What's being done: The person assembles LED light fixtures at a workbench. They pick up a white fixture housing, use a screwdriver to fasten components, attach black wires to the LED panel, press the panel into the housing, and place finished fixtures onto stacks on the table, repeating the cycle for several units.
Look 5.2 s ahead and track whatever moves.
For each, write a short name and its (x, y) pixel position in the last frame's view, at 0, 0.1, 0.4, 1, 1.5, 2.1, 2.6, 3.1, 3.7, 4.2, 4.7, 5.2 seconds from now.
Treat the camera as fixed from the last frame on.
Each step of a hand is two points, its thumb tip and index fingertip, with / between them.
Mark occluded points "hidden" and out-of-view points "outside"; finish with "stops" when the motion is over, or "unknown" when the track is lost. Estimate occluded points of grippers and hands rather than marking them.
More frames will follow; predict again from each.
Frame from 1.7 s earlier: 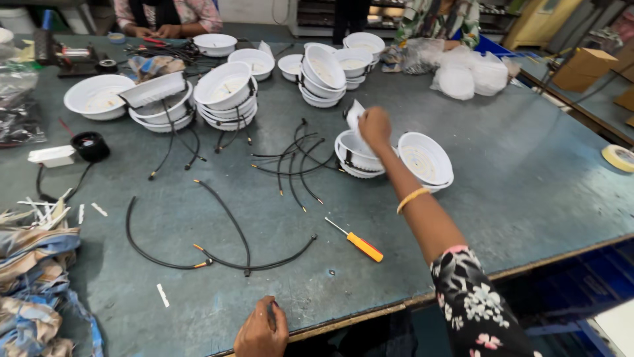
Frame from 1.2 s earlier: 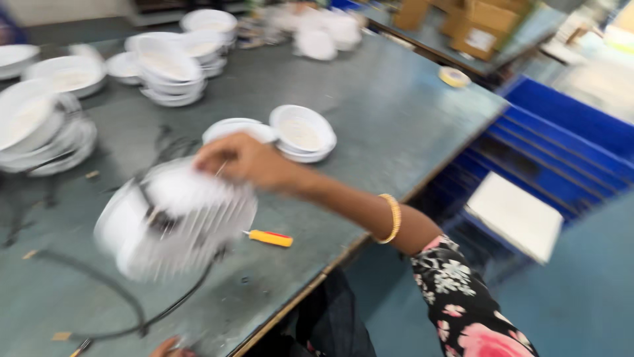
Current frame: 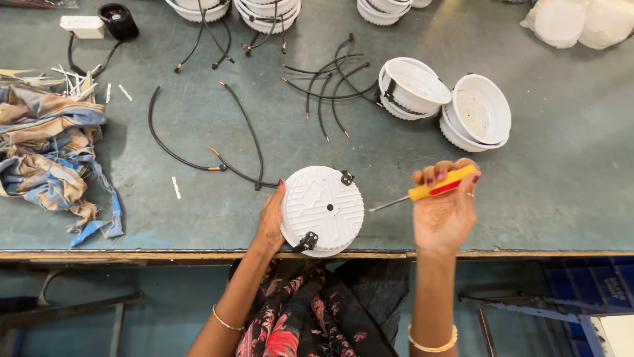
white round LED fixture housing: (322, 210) (321, 211) (318, 212) (305, 209) (298, 207) (306, 218) (309, 223) (309, 224) (306, 222) (297, 228) (295, 221) (296, 222)
yellow-handled screwdriver: (428, 189) (408, 196) (369, 194) (332, 180) (324, 192) (324, 202) (325, 213) (451, 171) (370, 152) (350, 134) stops
black cable with copper tip: (255, 181) (255, 181) (255, 181) (255, 181) (255, 181) (255, 181) (255, 181) (255, 181) (255, 181) (254, 178) (273, 126) (343, 210)
left hand: (281, 183)/(301, 184) (280, 184)/(300, 186) (279, 184)/(297, 187) (271, 184)/(293, 189) (270, 185)/(293, 189) (303, 204)/(289, 186) (304, 204)/(297, 191) (302, 207)/(296, 192) (299, 204)/(290, 189) (294, 204)/(283, 184) (295, 204)/(286, 189) (297, 205)/(288, 189)
right hand: (476, 180)/(456, 177) (473, 179)/(427, 186) (407, 169)/(380, 188) (346, 161)/(335, 181) (331, 177)/(329, 196) (333, 181)/(330, 200) (330, 204)/(342, 216) (535, 158)/(485, 166) (379, 139)/(378, 134) (198, 148)/(204, 142) (233, 84)/(234, 83) (317, 217)/(315, 210)

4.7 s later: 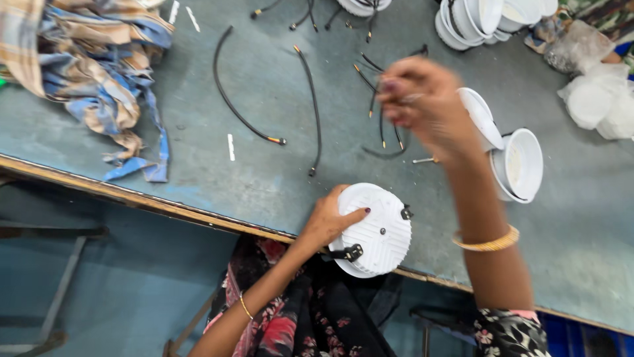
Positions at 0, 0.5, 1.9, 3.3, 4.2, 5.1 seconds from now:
black cable with copper tip: (404, 139) (418, 234) (451, 240) (457, 239) (391, 233) (396, 235)
right hand: (396, 87)/(391, 85) (403, 237)/(400, 229) (393, 242)/(391, 232) (397, 238)/(396, 230) (395, 246)/(390, 238) (386, 241)/(393, 235)

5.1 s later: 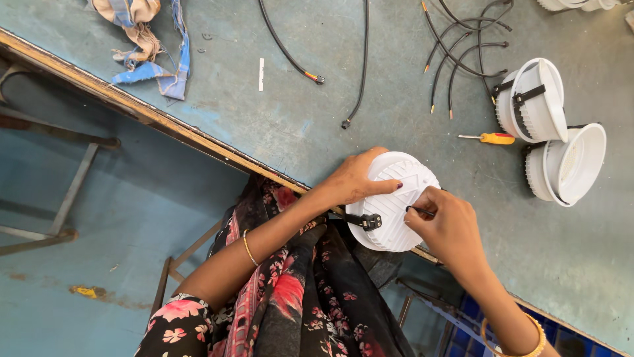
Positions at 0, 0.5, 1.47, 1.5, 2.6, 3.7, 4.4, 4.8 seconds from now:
white round LED fixture housing: (390, 201) (391, 204) (389, 205) (388, 205) (391, 209) (422, 222) (454, 261) (454, 287)
black cable with copper tip: (421, 210) (419, 216) (410, 220) (409, 219) (444, 266) (462, 296) (469, 330) (394, 352)
left hand: (397, 186)/(388, 157) (397, 188)/(387, 158) (395, 189)/(386, 160) (395, 189)/(386, 160) (398, 193)/(388, 162) (445, 210)/(423, 170) (495, 351)/(528, 309) outside
right hand: (412, 214)/(420, 210) (415, 224)/(417, 213) (404, 223)/(410, 220) (403, 225)/(408, 222) (416, 215)/(411, 226) (451, 244)/(454, 237) (455, 293)/(448, 274) (451, 284)/(450, 263)

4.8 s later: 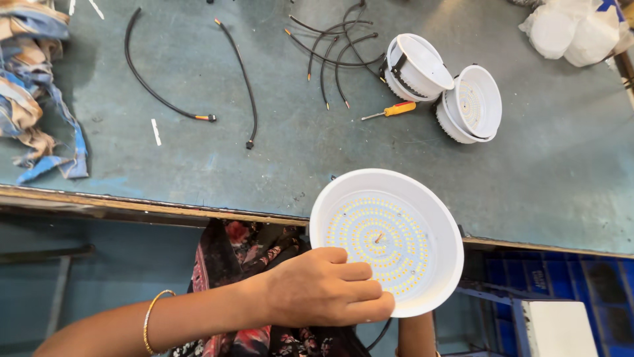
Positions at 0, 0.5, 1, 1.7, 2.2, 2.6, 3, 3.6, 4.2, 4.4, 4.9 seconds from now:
white round LED fixture housing: (386, 241) (357, 236) (344, 212) (320, 205) (319, 190) (308, 189) (302, 186) (304, 188) (313, 192) (317, 192) (320, 190)
black cable with copper tip: (381, 334) (367, 319) (371, 300) (360, 286) (360, 264) (348, 267) (336, 255) (330, 251) (343, 265) (344, 265) (350, 255)
left hand: (367, 302)/(379, 299) (346, 300)/(358, 295) (332, 282)/(343, 259) (325, 203)/(322, 202) (317, 195)/(317, 188) (307, 193)/(309, 188) (300, 189)/(303, 183) (302, 191)/(302, 183) (305, 190)/(304, 184) (293, 177)/(292, 169) (278, 178)/(273, 173)
right hand: (406, 246)/(403, 228) (390, 238)/(380, 221) (389, 252)/(362, 228) (355, 246)/(344, 212) (362, 217)/(343, 201) (328, 208)/(326, 191) (321, 199)/(319, 184) (321, 198)/(320, 186) (335, 213)/(332, 202) (346, 205)/(337, 197) (366, 206)/(349, 198)

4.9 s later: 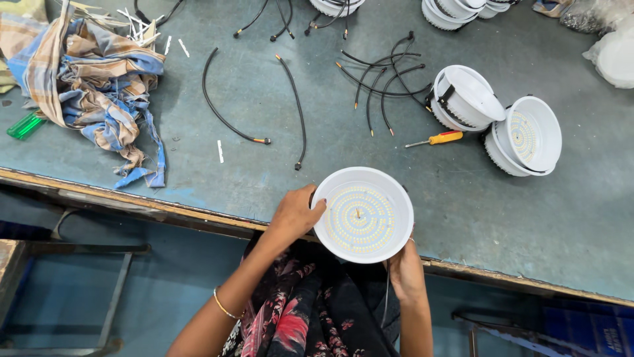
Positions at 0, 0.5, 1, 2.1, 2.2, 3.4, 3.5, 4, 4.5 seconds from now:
white round LED fixture housing: (362, 214) (322, 145) (213, 22) (240, 1) (234, 4) stops
white round LED fixture housing: (472, 95) (472, 95) (472, 95) (472, 95) (472, 95) (341, 145) (330, 165) (332, 180) (337, 184)
yellow-handled screwdriver: (437, 139) (437, 139) (437, 139) (437, 139) (437, 139) (436, 139) (431, 139) (406, 200) (396, 218)
black cable with copper tip: (388, 283) (381, 226) (269, 77) (173, 45) stops
left hand: (323, 200)/(318, 195) (290, 160)/(294, 158) (202, 68)/(218, 72) (261, 2)/outside outside (350, 102)/(357, 113) (329, 120)/(338, 133) (328, 136)/(340, 147) (331, 141)/(345, 157)
right hand: (408, 235)/(390, 225) (405, 221)/(380, 212) (392, 186)/(384, 182) (393, 186)/(385, 183) (393, 186)/(384, 183) (446, 159)/(450, 137) (448, 150)/(446, 132) (411, 210)/(408, 197) (398, 225)/(394, 208)

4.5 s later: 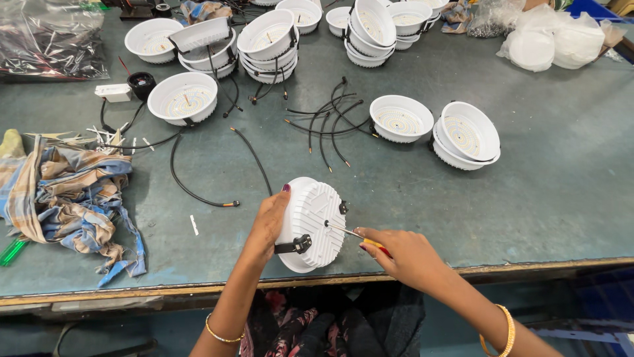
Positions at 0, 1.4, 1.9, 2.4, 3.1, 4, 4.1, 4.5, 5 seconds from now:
white round LED fixture housing: (310, 224) (314, 226) (314, 226) (229, 213) (135, 277) (249, 198) (259, 196) (275, 203) (275, 203)
yellow-handled screwdriver: (365, 240) (364, 231) (375, 250) (367, 256) (376, 198) stops
black cable with copper tip: (182, 186) (182, 186) (182, 186) (182, 186) (180, 188) (378, 186) (391, 195) (395, 220) (371, 213)
left hand: (286, 188)/(305, 198) (290, 191)/(313, 207) (292, 201)/(305, 216) (195, 215)/(211, 234) (64, 297)/(102, 272) (290, 208)/(277, 211) (302, 209)/(291, 207) (352, 202)/(352, 189) (330, 171)/(338, 165)
right hand: (363, 247)/(358, 232) (379, 242)/(353, 222) (358, 245)/(359, 252) (360, 253)/(360, 256) (234, 208)/(231, 195) (389, 245)/(382, 243) (401, 256)/(394, 254) (407, 275)/(404, 273) (398, 299)/(392, 280)

